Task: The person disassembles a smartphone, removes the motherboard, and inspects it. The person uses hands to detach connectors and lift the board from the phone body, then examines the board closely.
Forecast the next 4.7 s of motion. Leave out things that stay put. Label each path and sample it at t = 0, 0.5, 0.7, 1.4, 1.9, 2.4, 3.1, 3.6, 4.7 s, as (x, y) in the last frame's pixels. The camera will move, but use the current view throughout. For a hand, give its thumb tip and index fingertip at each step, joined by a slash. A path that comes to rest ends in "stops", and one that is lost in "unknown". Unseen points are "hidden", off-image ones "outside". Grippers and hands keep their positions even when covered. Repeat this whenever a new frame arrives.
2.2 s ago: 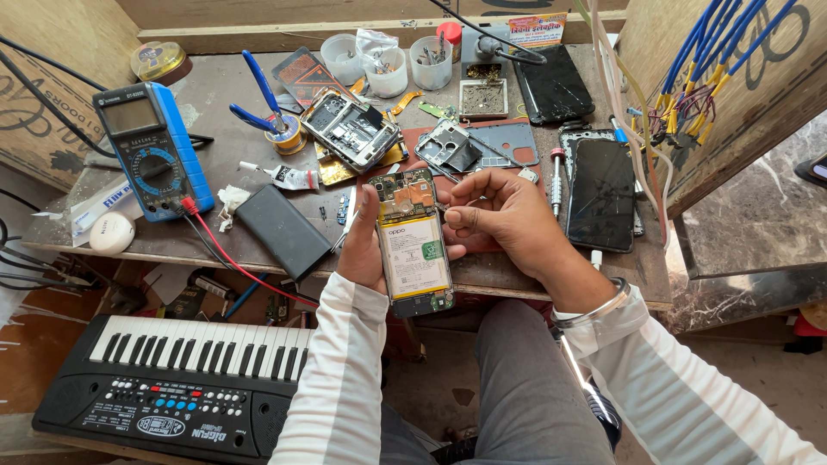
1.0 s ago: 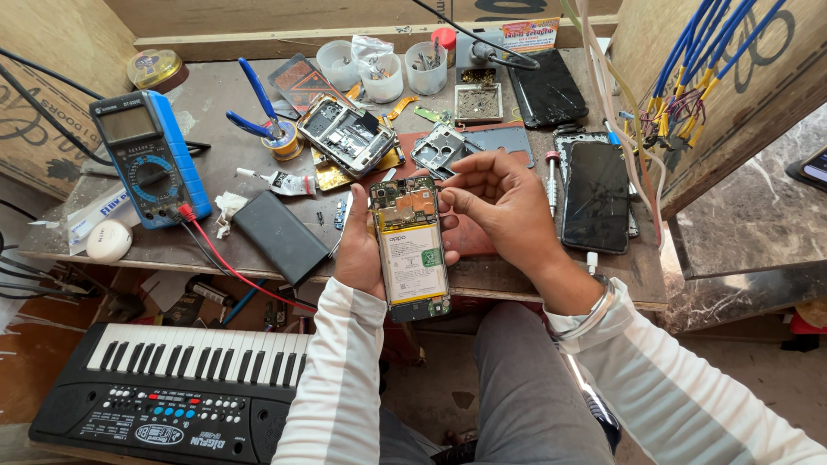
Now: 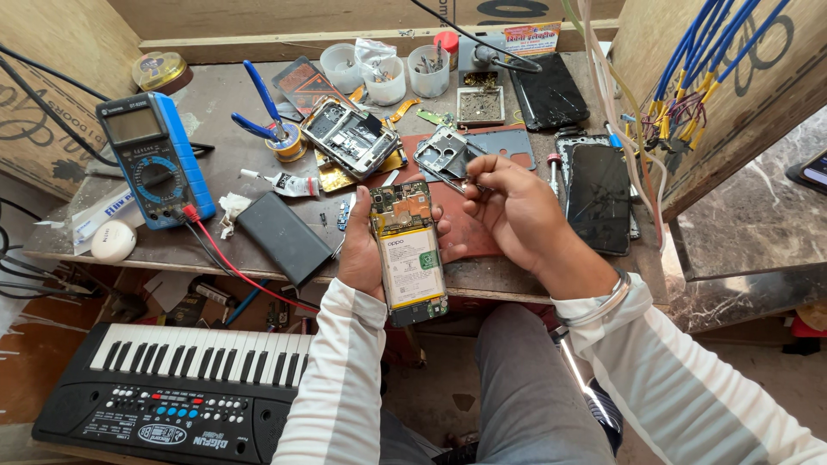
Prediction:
opened smartphone body with white battery: (408, 252) (409, 253) (409, 253) (411, 256) (413, 256) (410, 256) (410, 254) (410, 254) (421, 228)
phone motherboard with copper shielding: (402, 205) (401, 205) (401, 205) (408, 207) (411, 208) (412, 204) (475, 203) (467, 221) (465, 220)
left hand: (353, 188)/(427, 195) (354, 189)/(423, 192) (354, 188)/(423, 193) (360, 186)/(436, 197) (364, 186)/(433, 190) (352, 187)/(428, 184) (332, 191)/(421, 177) (318, 200)/(405, 178) (434, 244)/(390, 186)
right hand: (484, 176)/(472, 173) (469, 180)/(463, 170) (490, 202)/(476, 191) (437, 199)/(432, 182) (433, 190)/(433, 189) (449, 191)/(446, 193) (503, 198)/(505, 199) (488, 221)/(496, 208) (453, 293)/(452, 257)

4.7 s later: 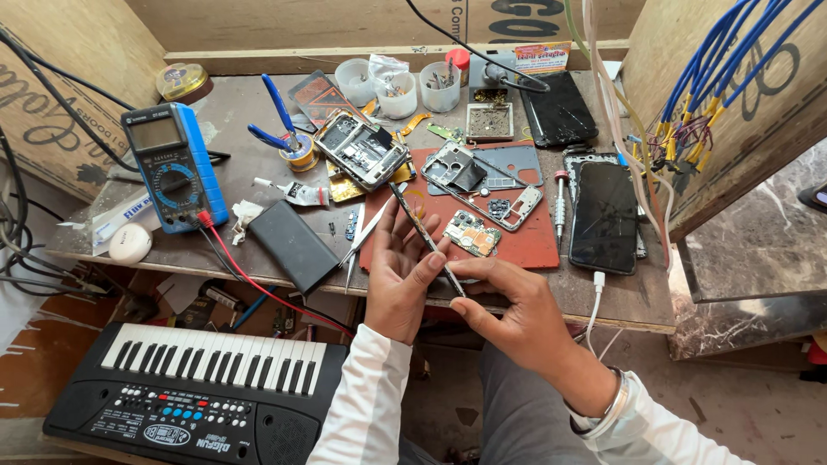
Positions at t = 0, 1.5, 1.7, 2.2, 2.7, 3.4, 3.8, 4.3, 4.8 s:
opened smartphone body with white battery: (428, 240) (396, 244) (396, 246) (397, 245) (397, 245) (401, 243) (425, 237) (420, 241) (424, 226)
phone motherboard with copper shielding: (472, 234) (470, 234) (472, 234) (467, 249) (483, 256) (491, 267) (487, 265) stops
left hand: (440, 256)/(398, 197) (380, 246)/(381, 205) (381, 247)/(382, 204) (381, 247)/(382, 204) (381, 249)/(382, 204) (380, 250)/(383, 208) (409, 238)/(405, 204) (427, 259)/(384, 218) (426, 274)/(418, 232)
right hand: (457, 305)/(457, 269) (476, 251)/(489, 220) (476, 255)/(491, 220) (476, 255)/(470, 220) (499, 269)/(502, 264) (508, 280)/(513, 278) (504, 277)/(511, 274) (500, 273)/(507, 269) (499, 272)/(503, 267)

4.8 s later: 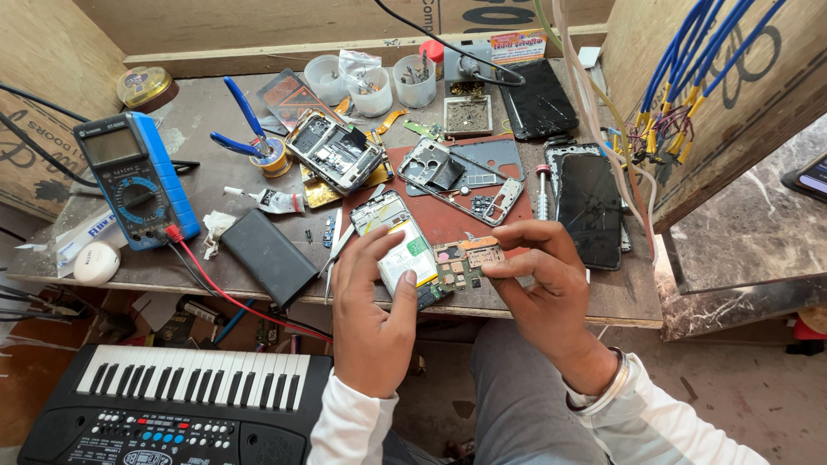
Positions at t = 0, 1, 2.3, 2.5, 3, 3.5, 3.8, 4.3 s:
phone motherboard with copper shielding: (467, 262) (459, 281) stops
left hand: (409, 279)/(399, 236) (426, 301)/(435, 280) (445, 281)/(438, 278) (445, 278)/(436, 278) (421, 276)/(412, 271) (443, 284)/(438, 276) (444, 281)/(437, 279) (441, 285)/(429, 283)
right hand: (485, 272)/(488, 266) (477, 279)/(476, 278) (470, 285)/(471, 286) (470, 286)/(471, 286) (470, 286)/(471, 284) (470, 286)/(471, 283) (468, 286)/(469, 284) (466, 290)/(468, 291)

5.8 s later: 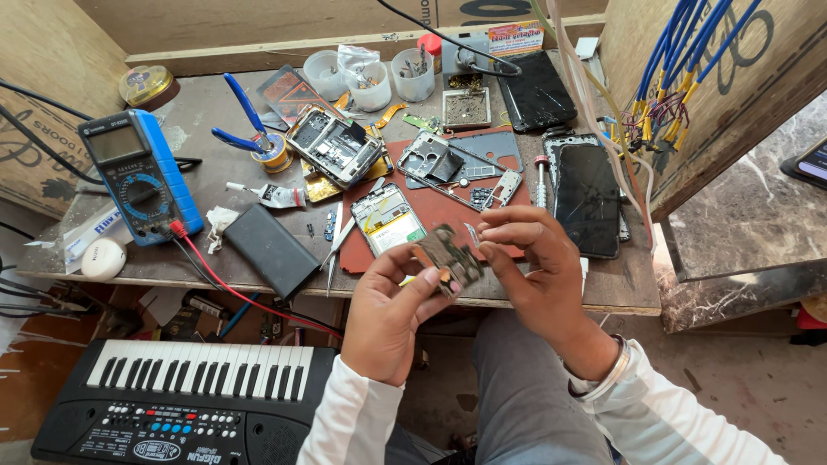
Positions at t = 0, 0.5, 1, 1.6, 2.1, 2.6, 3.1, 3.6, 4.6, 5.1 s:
phone motherboard with copper shielding: (447, 260) (432, 248) (440, 250) (446, 254) (442, 256) (437, 257) (434, 257) (436, 256) stops
left hand: (430, 274)/(428, 248) (428, 267)/(421, 249) (408, 260)/(428, 251) (419, 262)/(431, 254) (410, 265)/(431, 243) (404, 267)/(431, 233) (407, 266)/(422, 233) (422, 276)/(422, 235) (430, 278)/(428, 236) (431, 276)/(430, 239)
right hand: (487, 250)/(488, 234) (457, 275)/(459, 251) (460, 268)/(461, 247) (467, 272)/(475, 261) (470, 274)/(478, 263) (461, 285)/(467, 272) (462, 279)/(466, 266) (465, 276)/(468, 262) (461, 275)/(469, 262) (465, 265)/(484, 243)

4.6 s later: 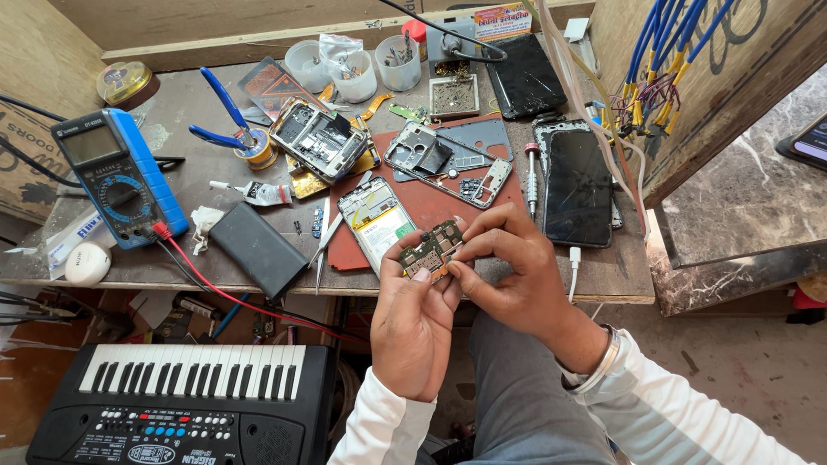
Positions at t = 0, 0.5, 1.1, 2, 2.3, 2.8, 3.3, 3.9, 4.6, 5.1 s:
phone motherboard with copper shielding: (430, 251) (433, 250) (428, 255) (417, 254) (415, 257) (410, 260) (415, 259) stops
left hand: (423, 272)/(419, 230) (423, 270)/(422, 233) (441, 265)/(421, 223) (424, 264)/(400, 224) (429, 268)/(396, 226) (426, 269)/(387, 227) (428, 273)/(391, 224) (434, 272)/(394, 221) (431, 272)/(390, 222) (429, 276)/(388, 222)
right hand: (454, 267)/(461, 255) (458, 258)/(476, 235) (458, 265)/(479, 235) (459, 259)/(473, 243) (457, 259)/(469, 243) (451, 267)/(464, 250) (457, 259)/(471, 246) (474, 240)/(476, 232) (455, 272)/(445, 216) (449, 285)/(442, 222)

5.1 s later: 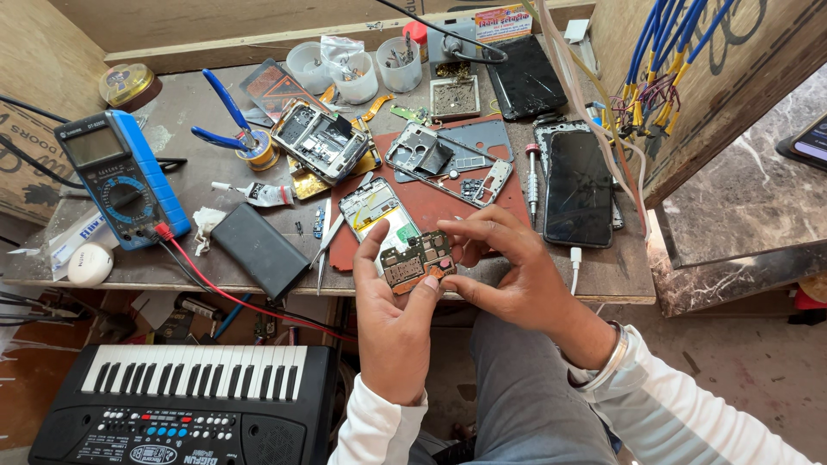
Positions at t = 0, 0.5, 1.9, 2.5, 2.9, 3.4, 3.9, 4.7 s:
left hand: (430, 277)/(389, 223) (431, 286)/(387, 223) (395, 282)/(360, 239) (393, 282)/(361, 239) (390, 282)/(357, 243) (393, 283)/(360, 242) (394, 283)/(362, 244) (417, 278)/(380, 237)

